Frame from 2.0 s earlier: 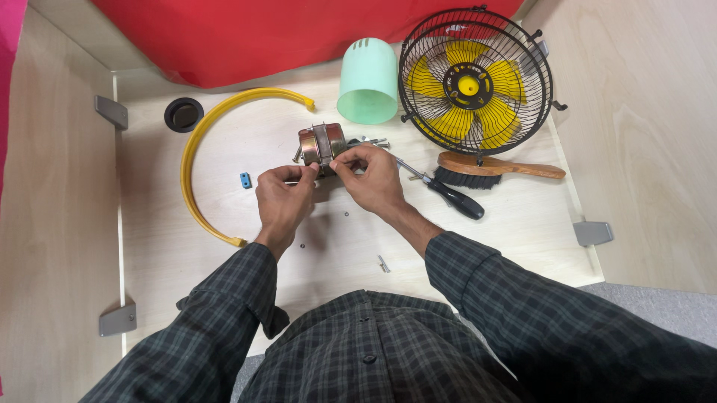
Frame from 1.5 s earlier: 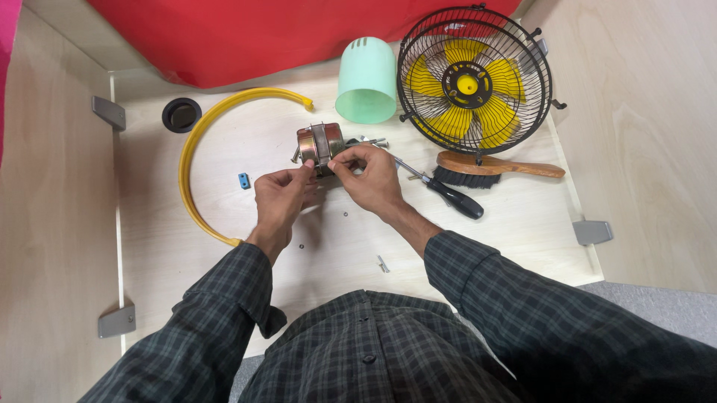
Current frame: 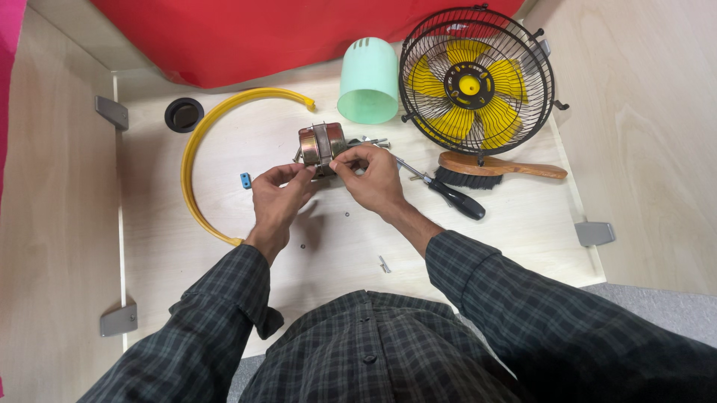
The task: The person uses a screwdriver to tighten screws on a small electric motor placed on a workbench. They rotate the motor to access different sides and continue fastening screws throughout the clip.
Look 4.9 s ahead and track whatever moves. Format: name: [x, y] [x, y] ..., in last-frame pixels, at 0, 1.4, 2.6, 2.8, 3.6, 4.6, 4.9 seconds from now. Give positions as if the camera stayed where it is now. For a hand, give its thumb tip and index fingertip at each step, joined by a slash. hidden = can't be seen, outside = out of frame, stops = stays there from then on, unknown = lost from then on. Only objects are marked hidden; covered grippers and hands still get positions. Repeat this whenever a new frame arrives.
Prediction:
copper and steel electric motor: [322, 147] [321, 148] [321, 150] [320, 156] [320, 161] stops
black-handled screwdriver: hidden [380, 143] [402, 142] [398, 146] [394, 159] stops
right hand: [333, 166]/[335, 165] [373, 156]/[375, 156] [427, 117]/[429, 125] [415, 133]/[424, 129] [402, 146]/[409, 156] stops

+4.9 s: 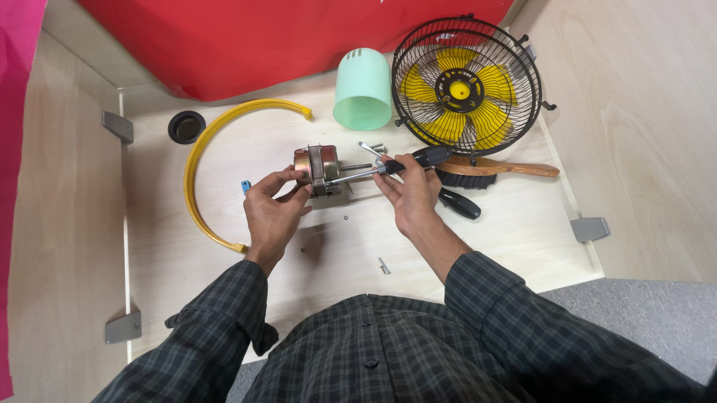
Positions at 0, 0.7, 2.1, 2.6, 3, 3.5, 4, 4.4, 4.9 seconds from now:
black-handled screwdriver: [392, 167] [392, 158] [379, 156] [390, 159] [386, 154] [385, 159] [389, 160] [392, 165] [392, 170]
left hand: [307, 190]/[303, 174] [324, 194]/[306, 164] [314, 195]/[294, 160] [322, 192]/[308, 163] [320, 196]/[306, 166] stops
right hand: [400, 154]/[403, 160] [394, 150]/[404, 157] [375, 148]/[391, 152] [389, 151]/[398, 147] [384, 147]/[388, 150] [388, 150]/[392, 148] [395, 144]/[392, 147] [391, 148]/[396, 152] [396, 153]/[401, 158]

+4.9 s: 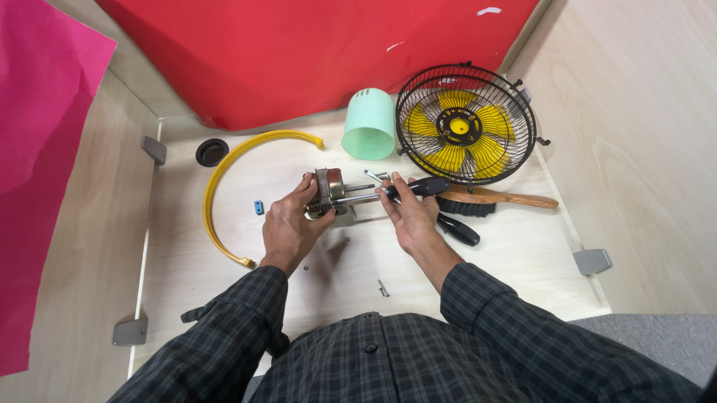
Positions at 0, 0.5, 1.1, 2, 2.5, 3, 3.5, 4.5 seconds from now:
left hand: [331, 215]/[318, 183] [332, 216]/[321, 184] [330, 214]/[316, 184] [312, 213]/[316, 180] [315, 208]/[315, 182] [328, 216]/[311, 184] stops

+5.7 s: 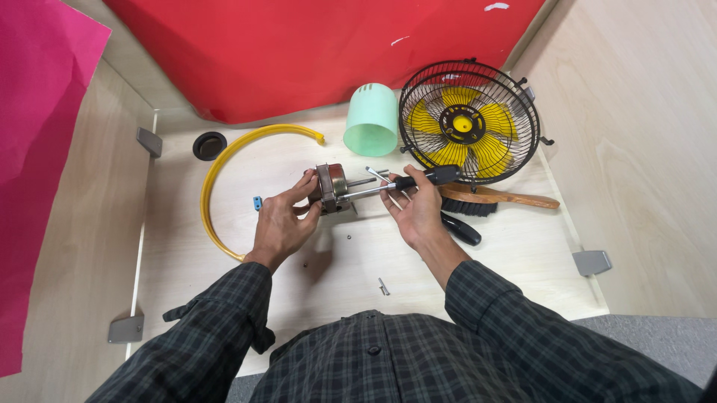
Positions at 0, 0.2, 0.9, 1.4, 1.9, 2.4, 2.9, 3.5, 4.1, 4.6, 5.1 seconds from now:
black-handled screwdriver: [401, 184] [399, 183] [351, 188] [353, 192] [379, 178] [398, 173] [396, 177] [396, 181] [397, 171] [396, 166] [353, 186]
left hand: [318, 206]/[315, 177] [319, 205]/[316, 180] [321, 206]/[320, 202] [320, 209]/[317, 203] stops
right hand: [409, 168]/[405, 174] [394, 160]/[395, 156] [333, 196]/[342, 202] [335, 197]/[341, 202] [363, 161]/[360, 177] [412, 149]/[403, 160] [400, 158]/[397, 173] [400, 168]/[405, 170] [398, 159]/[405, 158] [388, 146]/[383, 138] [333, 193]/[347, 198]

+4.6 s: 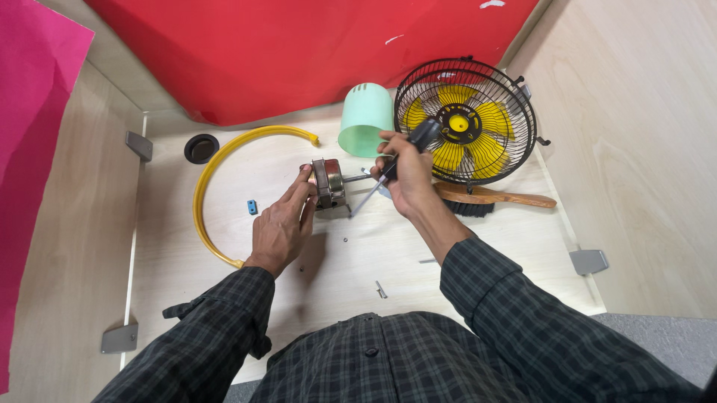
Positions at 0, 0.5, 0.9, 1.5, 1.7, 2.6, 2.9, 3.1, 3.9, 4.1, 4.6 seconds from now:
black-handled screwdriver: [394, 166] [351, 186] [348, 191] stops
left hand: [313, 200]/[310, 200] [316, 201]/[311, 201] [314, 203]/[310, 174] [315, 207]/[313, 197] [316, 200]/[314, 186] [314, 204]/[309, 204] stops
right hand: [385, 146]/[381, 138] [332, 193]/[345, 198] [328, 196]/[341, 202] stops

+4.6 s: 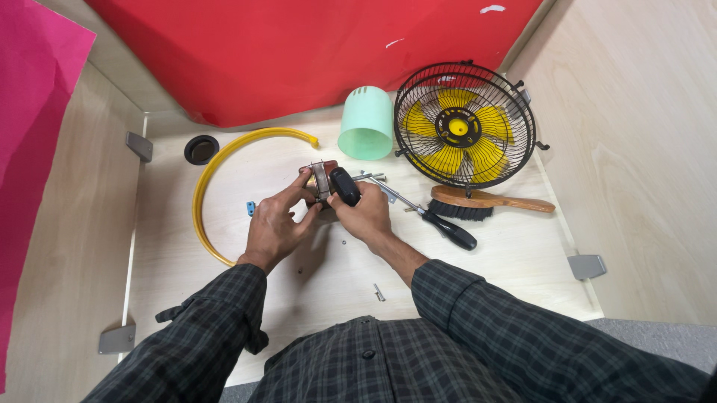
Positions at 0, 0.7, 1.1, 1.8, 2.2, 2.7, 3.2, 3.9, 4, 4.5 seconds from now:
black-handled screwdriver: [350, 195] [386, 171] [399, 172] [398, 177] [396, 176] [394, 181] stops
left hand: [317, 207]/[311, 205] [315, 203]/[310, 202] [314, 202]/[310, 202] [315, 202]/[311, 202] [312, 206]/[310, 202] [312, 205]/[314, 174] stops
right hand: [332, 198]/[339, 199] [388, 142]/[376, 163] [420, 137]/[406, 164] [422, 145]/[408, 172] [403, 164]/[400, 171] [398, 172]/[396, 170] [397, 170]/[403, 175] [399, 174]/[403, 174] [397, 175]/[402, 175] [401, 179]/[402, 169]

